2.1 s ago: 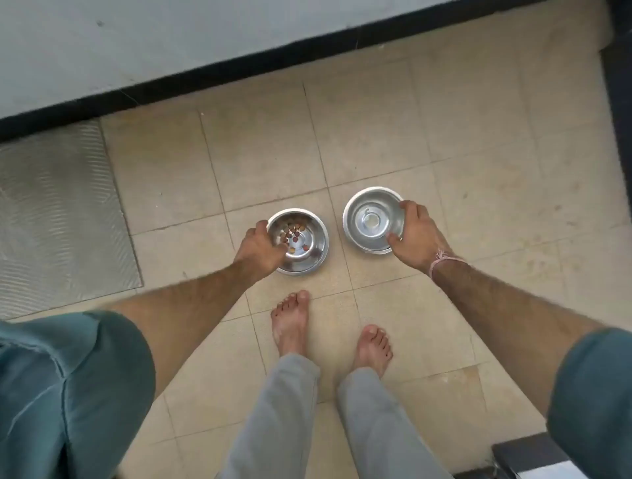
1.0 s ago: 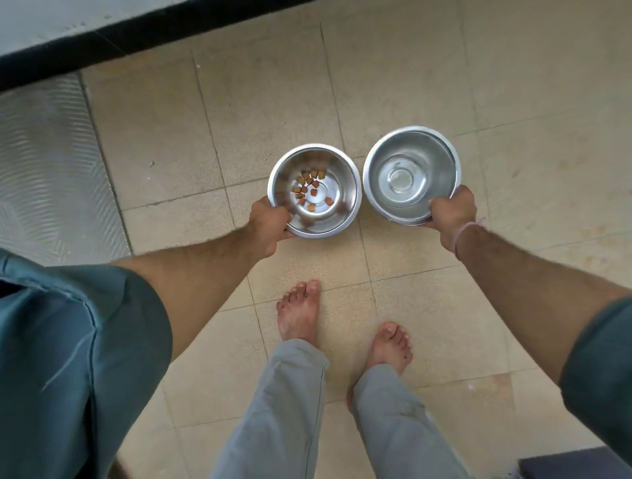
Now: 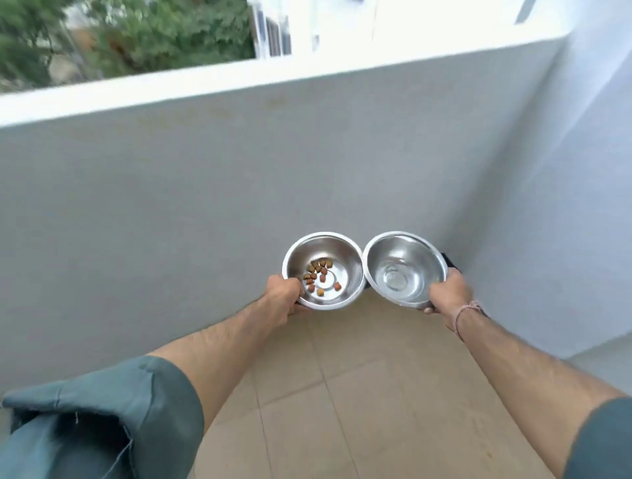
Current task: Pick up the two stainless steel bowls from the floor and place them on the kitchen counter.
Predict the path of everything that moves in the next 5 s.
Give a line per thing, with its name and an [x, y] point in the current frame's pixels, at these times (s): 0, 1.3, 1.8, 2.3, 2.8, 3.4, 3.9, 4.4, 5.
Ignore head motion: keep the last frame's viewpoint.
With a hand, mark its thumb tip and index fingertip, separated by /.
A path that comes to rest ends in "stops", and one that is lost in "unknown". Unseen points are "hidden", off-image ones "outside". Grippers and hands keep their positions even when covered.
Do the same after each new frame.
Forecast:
left hand: [297, 298]/[302, 286] outside unknown

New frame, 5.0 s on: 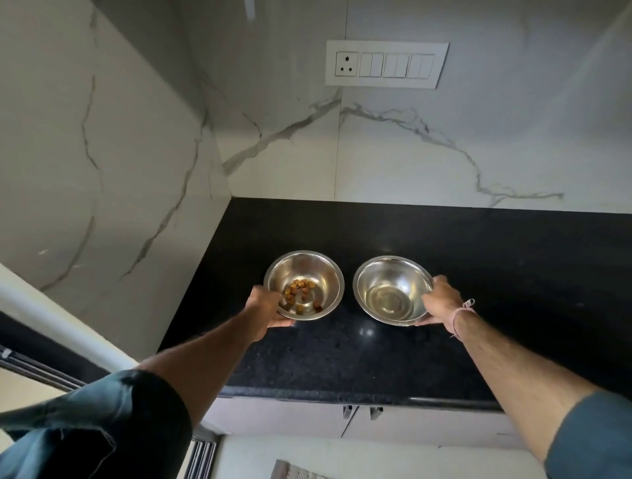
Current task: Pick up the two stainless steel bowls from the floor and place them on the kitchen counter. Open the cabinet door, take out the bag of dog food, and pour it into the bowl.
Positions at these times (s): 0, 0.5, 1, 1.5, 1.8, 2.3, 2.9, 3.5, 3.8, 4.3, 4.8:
steel water bowl: [393, 290] [389, 290] [388, 277] stops
left hand: [279, 300]/[275, 295] [277, 296]/[271, 294] [278, 255]/[252, 253] [358, 88]/[346, 95] outside outside outside unknown
right hand: [428, 300]/[425, 289] [422, 299]/[420, 288] [416, 260]/[430, 243] [448, 61]/[461, 22] outside outside unknown

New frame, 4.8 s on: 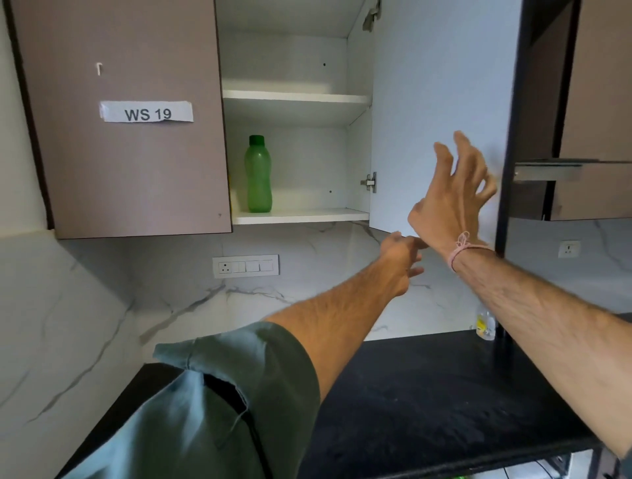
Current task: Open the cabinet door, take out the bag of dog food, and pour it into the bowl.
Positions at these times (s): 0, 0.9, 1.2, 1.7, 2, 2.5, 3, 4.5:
cabinet door with instruction sheet: [442, 114] [328, 176] [328, 176] [328, 176] [328, 176] [328, 176] hidden hidden
cabinet door labeled WS 19: [126, 117] [126, 117] [140, 142] [140, 134] [129, 124] [75, 106] outside outside
left hand: [423, 244]/[408, 237] [238, 208]/[215, 194] [231, 189]/[200, 155] [226, 192]/[194, 152] [213, 195]/[177, 149] [135, 195]/[87, 134] outside [175, 206]/[161, 195]
right hand: [430, 211]/[437, 152] [253, 227]/[256, 208] [229, 218]/[231, 214] [219, 213]/[225, 214] [201, 216]/[211, 216] [111, 226]/[129, 229] outside [203, 202]/[214, 193]

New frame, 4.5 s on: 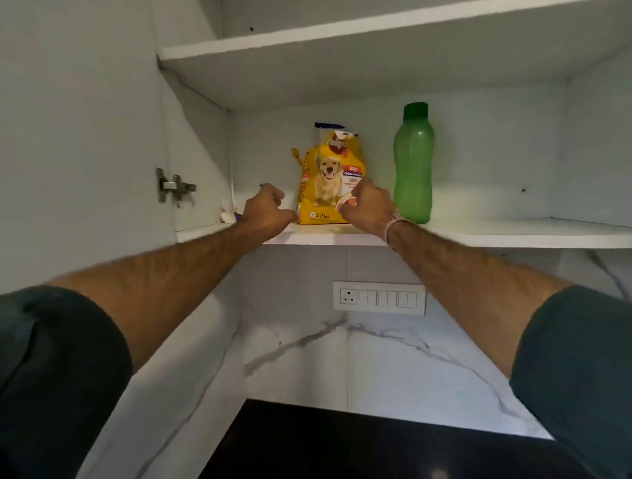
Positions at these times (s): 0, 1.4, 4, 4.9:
yellow Pedigree dog food bag: [331, 178] [315, 171] [312, 371] [238, 429]
left hand: [302, 214]/[282, 197] [287, 221]/[285, 202] [239, 402]/[268, 413] [191, 467]/[202, 461]
right hand: [340, 208]/[355, 194] [315, 214]/[320, 205] [309, 380]/[296, 392] outside/[249, 464]

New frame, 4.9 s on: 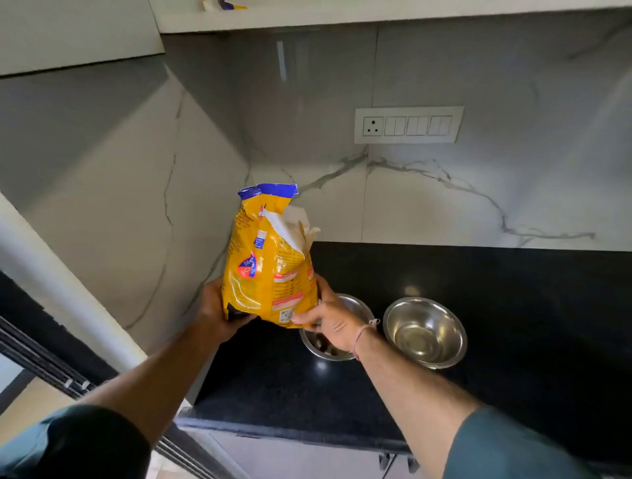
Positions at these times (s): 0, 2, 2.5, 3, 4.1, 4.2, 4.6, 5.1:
yellow Pedigree dog food bag: [270, 259] [277, 301] [277, 300] [277, 299] [278, 297] stops
left hand: [244, 283]/[251, 279] [229, 298]/[238, 291] unknown
right hand: [292, 321]/[297, 276] [274, 331]/[279, 310] unknown

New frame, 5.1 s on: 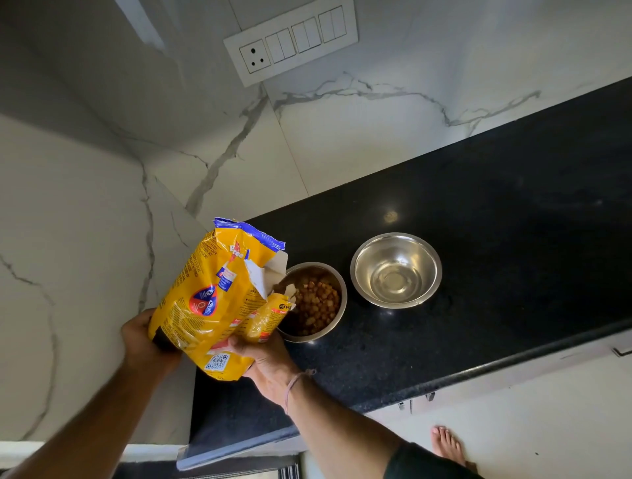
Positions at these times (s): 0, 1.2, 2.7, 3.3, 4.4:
yellow Pedigree dog food bag: [222, 298] [222, 291] [233, 285] stops
left hand: [174, 306]/[179, 306] [167, 301]/[181, 294] [175, 284]/[193, 279] [170, 289]/[193, 285] [172, 278]/[198, 277]
right hand: [217, 337]/[232, 309] [222, 331]/[234, 306] [233, 320]/[244, 292] [236, 323]/[243, 298] [232, 322]/[238, 301]

